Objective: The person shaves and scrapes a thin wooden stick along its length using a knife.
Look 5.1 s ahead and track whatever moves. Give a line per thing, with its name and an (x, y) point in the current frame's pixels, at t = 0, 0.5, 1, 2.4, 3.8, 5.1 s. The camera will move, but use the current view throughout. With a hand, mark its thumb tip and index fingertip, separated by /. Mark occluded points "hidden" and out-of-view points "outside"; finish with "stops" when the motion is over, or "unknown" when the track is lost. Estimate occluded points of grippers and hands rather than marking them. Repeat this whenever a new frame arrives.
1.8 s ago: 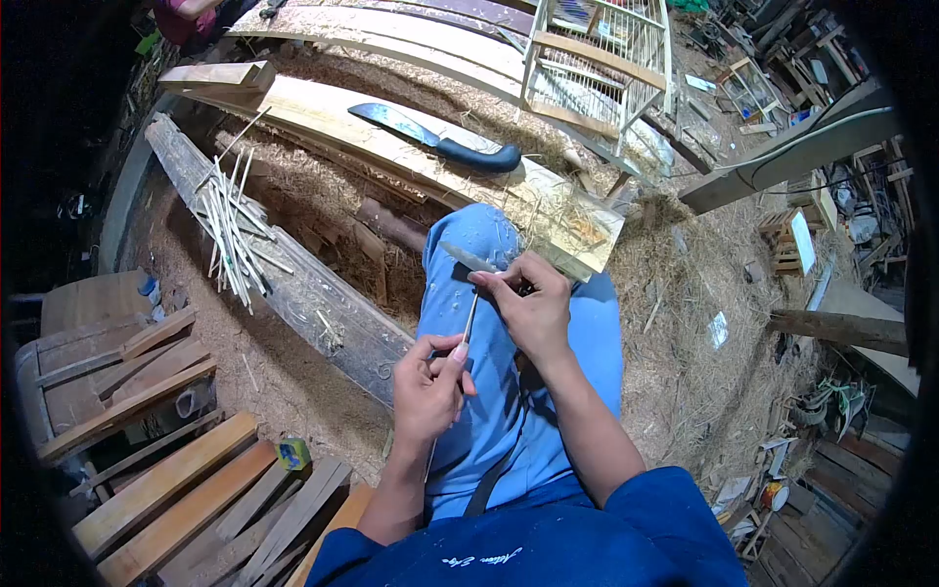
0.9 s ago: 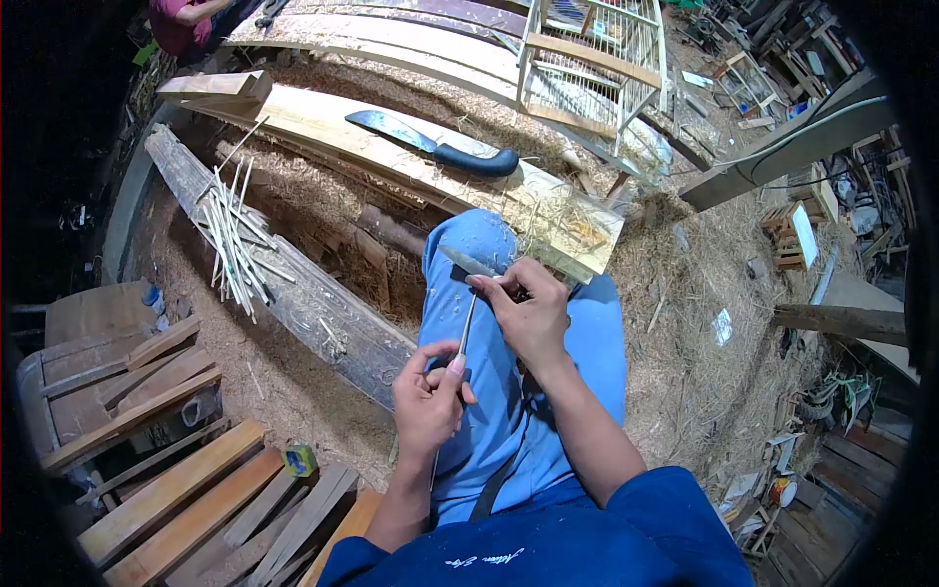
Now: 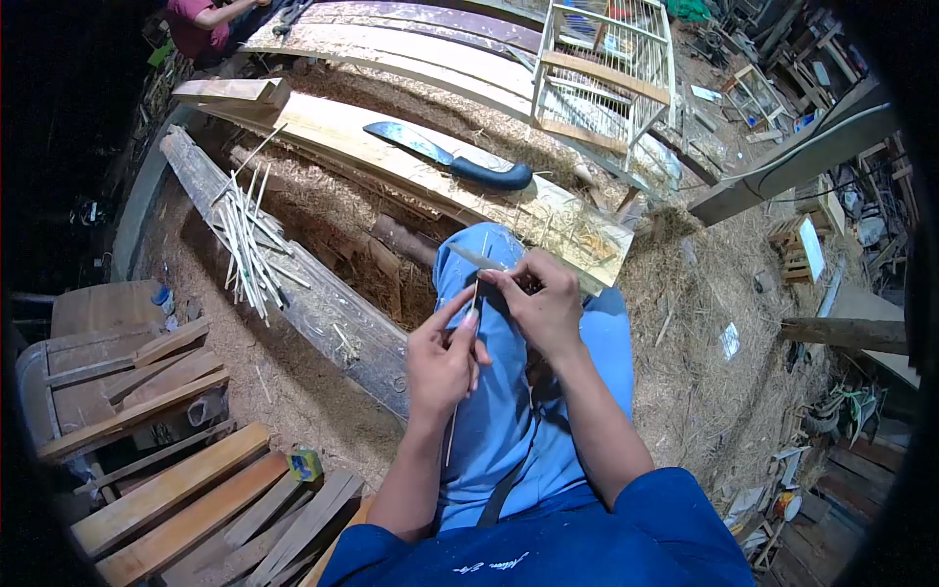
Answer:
small carving knife: (491, 267) (489, 265) (494, 264) (498, 267) (537, 259) (482, 310)
thin wooden stick: (462, 362) (468, 363) (468, 373) (470, 379) (464, 369) (490, 274)
left hand: (477, 315)/(476, 291) (481, 319)/(483, 296) (477, 343)/(479, 322) (479, 348)/(482, 324) (466, 358)/(481, 338) (467, 345)/(477, 352)
right hand: (489, 274)/(518, 283) (483, 273)/(515, 279) (483, 271)/(516, 279) (490, 272)/(520, 282) (498, 268)/(498, 273) (489, 324)/(501, 318)

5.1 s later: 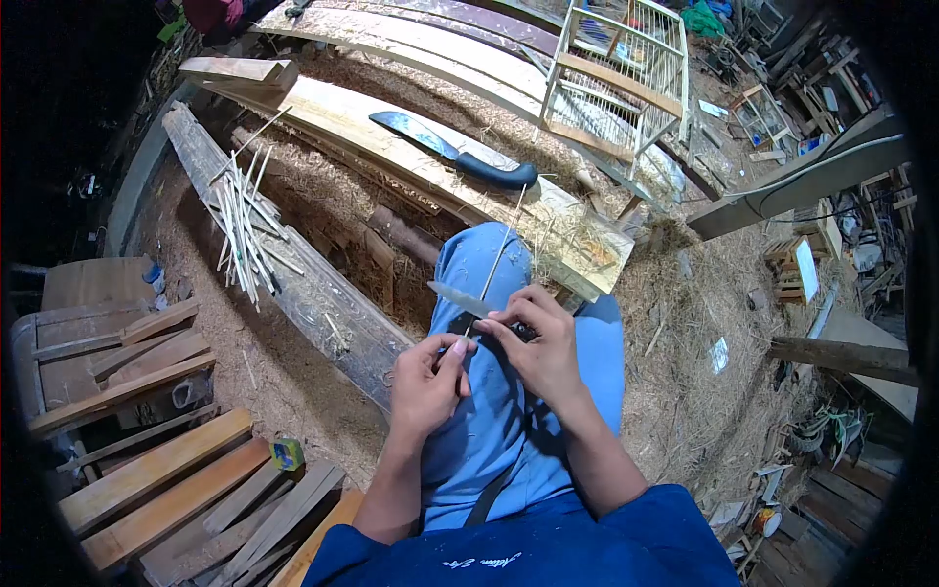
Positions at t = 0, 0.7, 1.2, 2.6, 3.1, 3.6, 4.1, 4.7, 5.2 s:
small carving knife: (481, 310) (494, 301) (520, 279) (488, 310) (486, 282) (488, 287) (485, 277) (490, 285) (500, 267)
thin wooden stick: (491, 273) (490, 295) (481, 295) (485, 286) (485, 251) (494, 255) (468, 306) (493, 263) (462, 349)
left hand: (464, 344)/(473, 351) (464, 362)/(471, 367) (457, 358)/(466, 365) (459, 357)/(465, 363) (462, 317)/(467, 323) (467, 320)/(478, 326) (442, 373)/(455, 375) (463, 336)/(475, 338) (431, 423)/(442, 423)
right hand: (488, 324)/(500, 319) (492, 312)/(511, 315) (515, 309)/(515, 274) (506, 337)/(497, 305) (506, 304)/(496, 278) (509, 313)/(500, 284) (507, 302)/(497, 275) (509, 310)/(501, 282) (520, 294)/(513, 266)

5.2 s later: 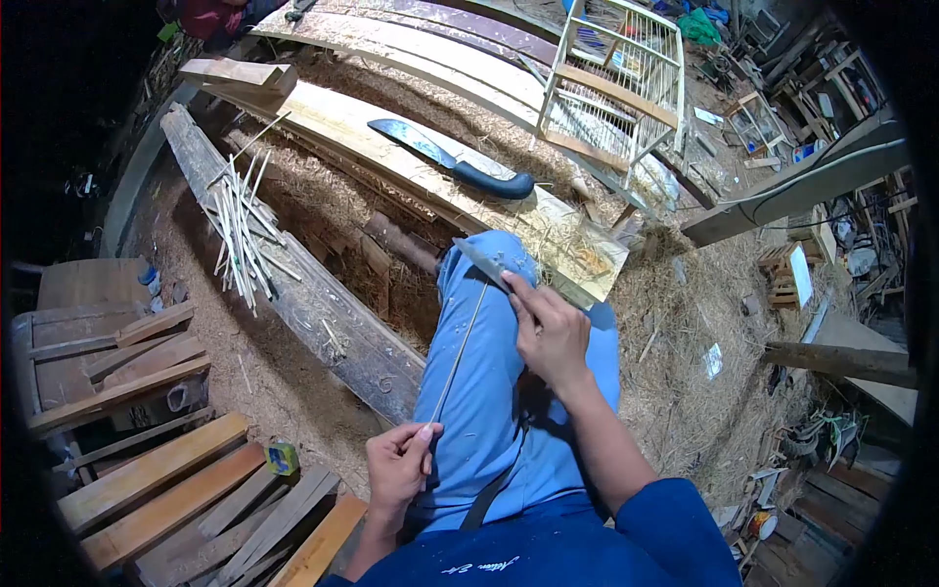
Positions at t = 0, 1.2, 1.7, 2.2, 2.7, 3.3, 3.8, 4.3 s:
small carving knife: (497, 276) (527, 257) (560, 262) (471, 315) (488, 295) (526, 257) (564, 265) (476, 317)
thin wooden stick: (459, 357) (479, 340) (485, 274) (486, 268) (480, 298) (471, 333) (484, 284) (494, 263)
left hand: (429, 429)/(439, 429) (435, 410)/(447, 416) (457, 335)/(472, 339) (461, 326)/(476, 336) (453, 364)/(466, 371) (440, 403)/(453, 411) (453, 350)/(471, 360) (461, 329)/(471, 339)
right hand: (517, 302)/(509, 275) (541, 280)/(535, 256) (564, 286)/(560, 266) (495, 341)/(481, 311) (505, 323)/(496, 294) (533, 283)/(529, 254) (570, 288)/(571, 262) (497, 342)/(484, 314)

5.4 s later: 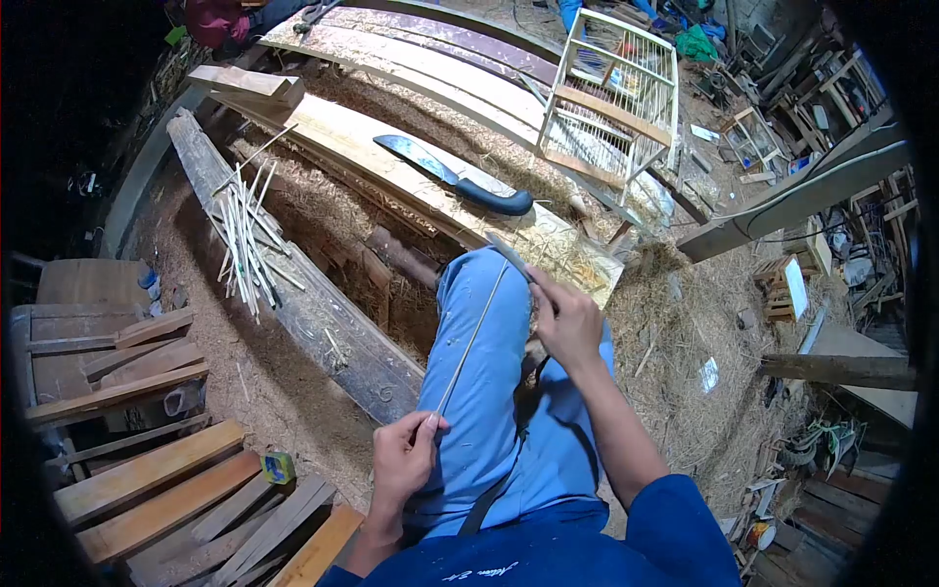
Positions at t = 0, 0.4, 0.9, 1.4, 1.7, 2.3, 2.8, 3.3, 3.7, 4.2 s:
small carving knife: (524, 270) (484, 311) (480, 318) (479, 300) (476, 318) (478, 309) (529, 268) (476, 333) (482, 316) (503, 287)
thin wooden stick: (468, 348) (488, 281) (482, 294) (473, 309) (495, 273) (467, 339) (465, 349) (492, 285) (479, 308) (472, 321)
left hand: (434, 416)/(445, 425) (457, 345)/(466, 356) (455, 361)/(467, 372) (449, 376)/(464, 388) (468, 334)/(482, 347) (439, 407)/(451, 421) (433, 419)/(447, 431) (460, 346)/(472, 355) (446, 376)/(456, 387) (442, 384)/(453, 395)
right hand: (536, 296)/(530, 271) (509, 332)/(500, 304) (497, 345)/(487, 317) (500, 326)/(489, 298) (498, 342)/(485, 314) (497, 333)/(487, 306) (540, 294)/(536, 268) (495, 358)/(484, 328) (499, 341)/(491, 314) (518, 313)/(512, 287)

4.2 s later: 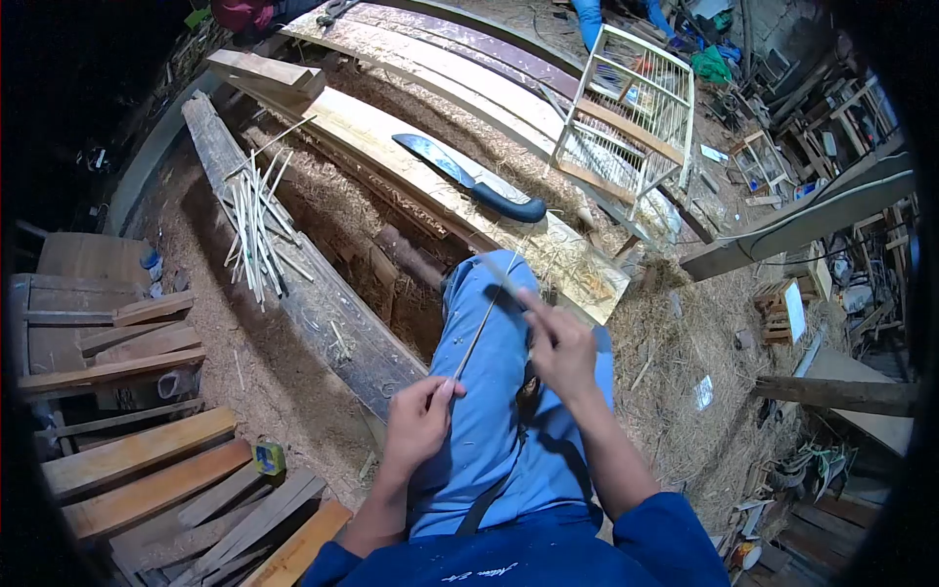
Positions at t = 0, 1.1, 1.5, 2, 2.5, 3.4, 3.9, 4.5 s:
small carving knife: (516, 291) (533, 280) (488, 321) (489, 322) (536, 282) (485, 332) (500, 311) (511, 297)
thin wooden stick: (484, 321) (470, 358) (504, 286) (500, 294) (471, 353) (505, 283) (481, 333) (479, 350)
left hand: (451, 382)/(460, 393) (429, 425)/(437, 432) (469, 339)/(474, 348) (465, 355)/(473, 368) (431, 418)/(443, 432) (472, 337)/(479, 350) (446, 393)/(454, 413) (442, 415)/(450, 435)
right hand: (530, 317)/(526, 291) (546, 300)/(540, 277) (503, 347)/(495, 319) (506, 348)/(498, 318) (542, 301)/(541, 273) (502, 352)/(502, 337) (514, 331)/(516, 318) (517, 322)/(521, 311)

